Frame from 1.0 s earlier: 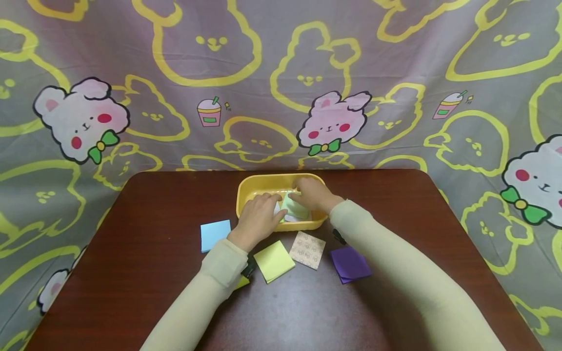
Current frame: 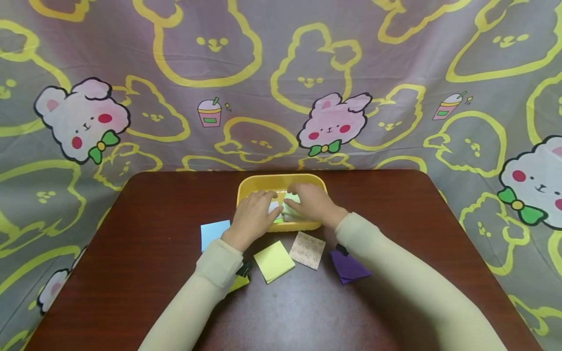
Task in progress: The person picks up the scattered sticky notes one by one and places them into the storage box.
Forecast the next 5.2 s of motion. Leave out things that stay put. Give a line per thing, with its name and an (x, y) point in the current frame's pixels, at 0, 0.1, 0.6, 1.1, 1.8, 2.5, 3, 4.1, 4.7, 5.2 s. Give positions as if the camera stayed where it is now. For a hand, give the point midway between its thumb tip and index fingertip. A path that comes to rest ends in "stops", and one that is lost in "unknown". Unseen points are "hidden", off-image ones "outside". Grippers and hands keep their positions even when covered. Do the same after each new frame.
left hand: (279, 203) (279, 203) (278, 205) (277, 207) (273, 208) (270, 210) (265, 211) (248, 211) (241, 212) (237, 214)
right hand: (286, 197) (286, 198) (285, 201) (283, 205) (283, 210) (281, 215) (277, 220) (268, 231) (262, 238) (259, 245)

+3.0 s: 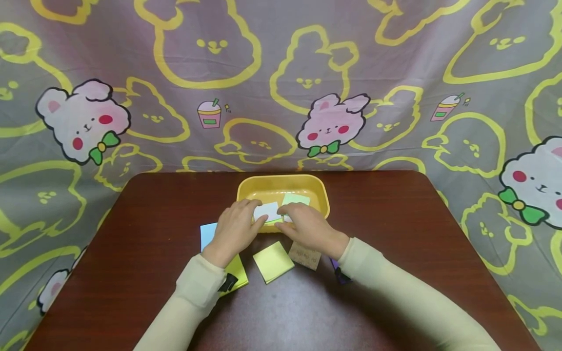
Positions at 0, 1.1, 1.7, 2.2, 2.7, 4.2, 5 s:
left hand: (263, 211) (247, 211) (240, 212) (236, 214) (230, 216) (219, 227) (218, 231)
right hand: (276, 220) (267, 231) (261, 238) (258, 245) (253, 250) (243, 257) (239, 259)

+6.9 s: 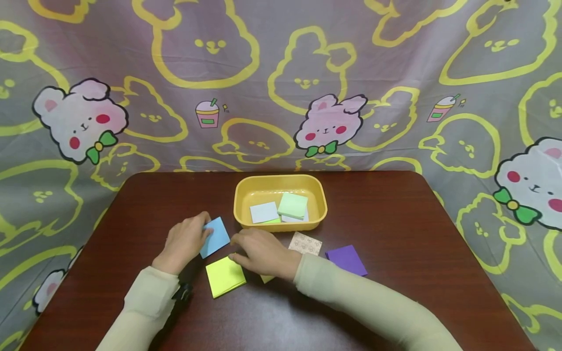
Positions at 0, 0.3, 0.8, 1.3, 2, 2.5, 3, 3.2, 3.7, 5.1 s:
light blue sticky note pad: (212, 237) (212, 236) (211, 234) (210, 232) (210, 229) (211, 224) (214, 219) (217, 217) (222, 215) (237, 206)
left hand: (210, 229) (209, 230) (209, 228) (207, 225) (208, 222) (207, 218) (212, 213) (215, 211) (220, 209) (236, 199)
right hand: (230, 252) (229, 251) (227, 246) (226, 242) (226, 237) (226, 232) (229, 228) (230, 227) (236, 224) (251, 215)

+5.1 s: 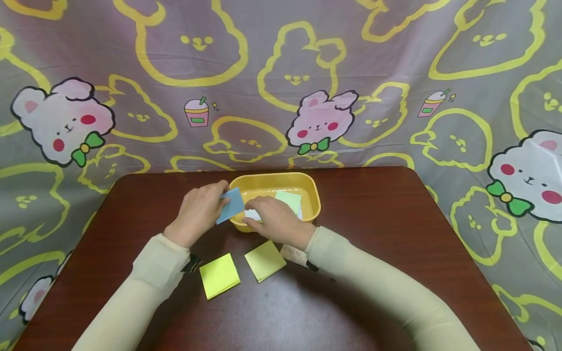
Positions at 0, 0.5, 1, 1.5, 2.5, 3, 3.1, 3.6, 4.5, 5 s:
light blue sticky note pad: (228, 206) (236, 200) (246, 197) (254, 202) (260, 206) stops
left hand: (228, 199) (237, 192) (247, 190) (256, 197) (260, 200) (262, 199) (263, 199) (264, 198) (265, 196) (270, 198)
right hand: (244, 215) (250, 212) (256, 211) (261, 214) (263, 214) (263, 212) (263, 212) (264, 212) (270, 206) (276, 207)

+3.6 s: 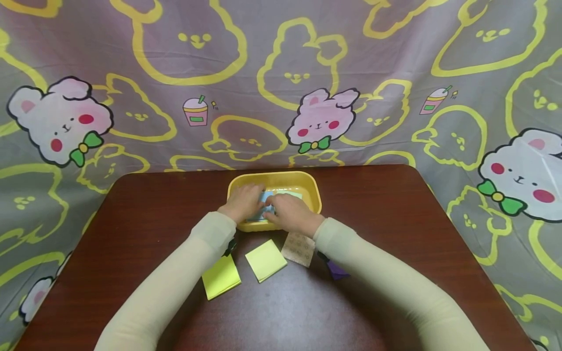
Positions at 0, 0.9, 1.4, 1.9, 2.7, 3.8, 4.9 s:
left hand: (265, 197) (266, 195) (271, 197) (276, 203) (286, 217) (301, 236) (313, 263)
right hand: (264, 211) (271, 205) (277, 207) (282, 211) (295, 218) (323, 228) (331, 254)

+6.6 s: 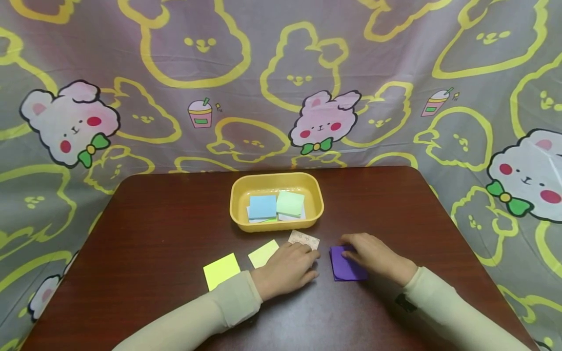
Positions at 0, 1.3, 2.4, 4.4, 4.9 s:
purple sticky note pad: (349, 263) (353, 255) (354, 247) (341, 232) hidden
left hand: (318, 267) (319, 260) (320, 246) (314, 231) (309, 226)
right hand: (341, 253) (349, 244) (350, 236) (336, 222) unknown

